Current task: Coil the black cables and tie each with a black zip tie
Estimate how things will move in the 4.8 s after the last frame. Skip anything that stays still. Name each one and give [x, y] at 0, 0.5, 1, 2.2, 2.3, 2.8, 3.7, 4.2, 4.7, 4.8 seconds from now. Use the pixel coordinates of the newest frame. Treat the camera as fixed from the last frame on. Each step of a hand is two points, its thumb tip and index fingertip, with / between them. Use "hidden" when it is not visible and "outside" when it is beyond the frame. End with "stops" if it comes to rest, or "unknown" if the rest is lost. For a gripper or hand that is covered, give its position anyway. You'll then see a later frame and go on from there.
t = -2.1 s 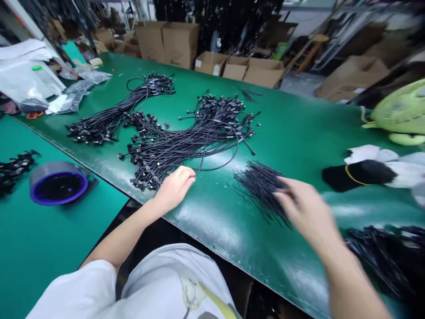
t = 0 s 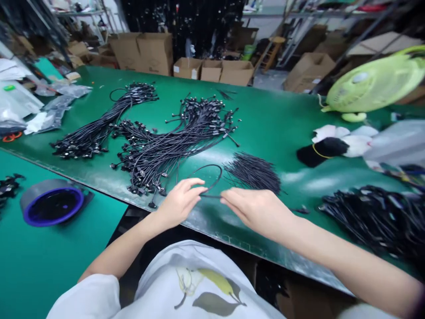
black cable: [211, 193] [186, 170] [182, 174] [196, 208] [204, 208] [213, 212] [215, 234] [222, 228] [221, 197] [222, 195]
black zip tie: hidden hidden hidden hidden hidden hidden hidden hidden [248, 181] [230, 195]
left hand: [195, 194]/[203, 188] [154, 178]/[159, 174] [143, 177]/[149, 169] [209, 220]/[210, 223] [211, 224]/[213, 216] [214, 223]/[211, 230] [217, 233]/[211, 243] [220, 225]/[214, 235] [221, 202]/[220, 203] [221, 199]/[220, 194]
right hand: [226, 199]/[230, 202] [245, 179]/[243, 179] [255, 178]/[252, 180] [202, 198]/[193, 205] [200, 201]/[200, 205] [212, 184]/[210, 192] [221, 234]/[221, 236] [232, 214]/[230, 216] [250, 184]/[247, 185] [232, 195]/[230, 197]

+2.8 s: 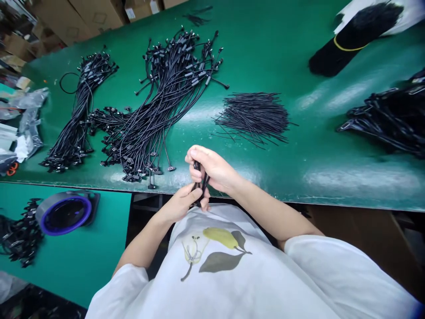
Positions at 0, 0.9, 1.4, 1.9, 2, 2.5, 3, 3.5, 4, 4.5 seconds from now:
black cable: [200, 179] [216, 196] [222, 188] [210, 159] [212, 157] [204, 169] [194, 163] [194, 165] [192, 170] [198, 166]
black zip tie: hidden hidden hidden [240, 129] [222, 153] [214, 158] [206, 163] [197, 169] [193, 175] [198, 170]
left hand: [204, 189]/[207, 196] [217, 195]/[214, 205] [219, 186]/[215, 198] [210, 164]/[213, 165] [208, 161]/[210, 156] [201, 175]/[204, 167] [191, 169]/[198, 159] [188, 178]/[208, 188] [193, 178]/[193, 165] [203, 170]/[205, 166]
right hand: [187, 151]/[191, 159] [221, 195]/[223, 195] [229, 172]/[229, 173] [244, 130]/[241, 134] [224, 152]/[222, 155] [203, 183]/[198, 179] [196, 170]/[199, 175] [198, 171]/[204, 178] [194, 173]/[198, 180] [214, 162]/[211, 151]

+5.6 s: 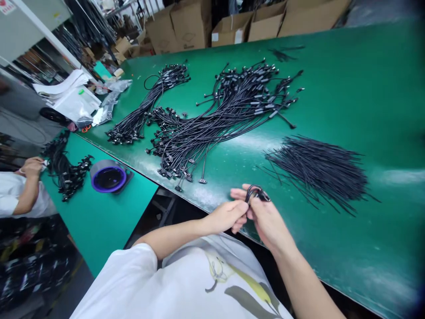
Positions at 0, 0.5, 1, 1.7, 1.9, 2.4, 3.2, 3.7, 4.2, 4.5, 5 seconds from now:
black cable: [254, 195] outside hidden hidden hidden hidden hidden hidden hidden hidden hidden
black cable: hidden hidden [204, 148] [224, 106] [215, 155] [203, 156] [212, 164] [224, 187] [217, 193] [223, 201] [219, 204]
left hand: [251, 206]/[250, 221] [167, 154]/[167, 156] [204, 155]/[211, 150] [146, 176]/[152, 183] [171, 171]/[178, 165] [163, 161]/[170, 161] [196, 169]/[206, 170] [215, 181]/[221, 197] [202, 181]/[205, 192] [215, 192]/[214, 213] [235, 230]/[239, 222]
right hand: [247, 193]/[243, 188] outside [336, 170]/[338, 143] [284, 39]/[287, 44] [263, 158]/[265, 163] [281, 175]/[275, 169] [243, 199]/[240, 202] [229, 176]/[229, 184] [225, 183]/[223, 186] [223, 185]/[221, 186] [222, 184]/[216, 185]

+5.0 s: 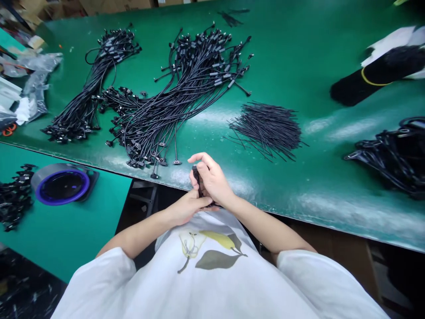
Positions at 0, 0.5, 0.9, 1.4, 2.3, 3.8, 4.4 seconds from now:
black cable: [198, 180] [206, 176] [213, 185] [208, 193] [225, 201] [214, 173] [211, 164]
left hand: [216, 200]/[218, 192] [213, 191]/[213, 189] [218, 182]/[224, 192] [219, 184]/[214, 197] [229, 205]/[222, 212] [207, 180]/[216, 181] [211, 178]/[214, 160]
right hand: [197, 160]/[191, 163] [193, 154]/[195, 156] [205, 153]/[209, 157] [221, 184]/[215, 189] [223, 209]/[228, 202] [213, 187]/[204, 182] [213, 170]/[212, 175]

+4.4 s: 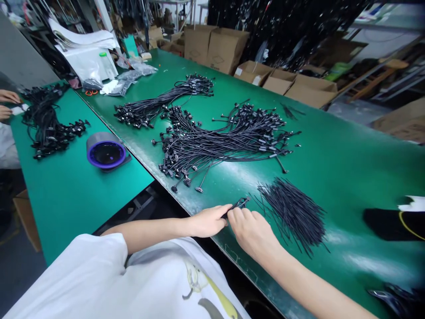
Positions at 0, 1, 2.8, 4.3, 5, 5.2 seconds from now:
black cable: hidden hidden hidden [223, 147] [209, 169] [219, 163]
black zip tie: [228, 215] [232, 207] hidden hidden hidden hidden
left hand: [229, 221]/[238, 207] [237, 220]/[238, 198] [191, 133]/[191, 137] [163, 149]/[166, 155] [177, 161]/[187, 166] [182, 158]/[192, 157]
right hand: [238, 216]/[233, 219] [237, 210]/[230, 213] [313, 215]/[302, 201] [279, 162]/[279, 171] [281, 201]/[272, 196] [266, 214]/[261, 212]

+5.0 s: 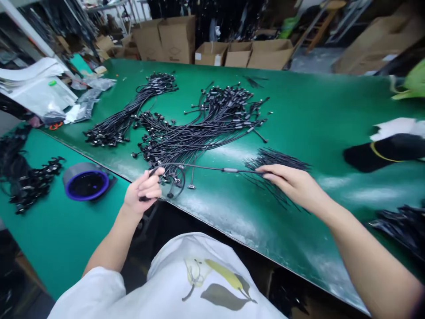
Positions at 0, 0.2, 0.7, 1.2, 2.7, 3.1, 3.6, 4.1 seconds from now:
black cable: [189, 168] [196, 159] [213, 189] [224, 194] [237, 199] [248, 194] [221, 211] [214, 225]
left hand: [155, 172]/[165, 173] [159, 167]/[168, 163] [208, 191]/[213, 201] [220, 204]/[219, 210] [238, 202]/[231, 210] [247, 199]/[246, 193] [226, 210]/[227, 215] [228, 221]/[225, 222]
right hand: [264, 175]/[256, 172] [255, 191]/[251, 191] [224, 183]/[221, 184] [219, 184]/[221, 189] [310, 185]/[305, 185] [252, 196]/[248, 200] [226, 213]/[223, 212] [229, 217]/[230, 218]

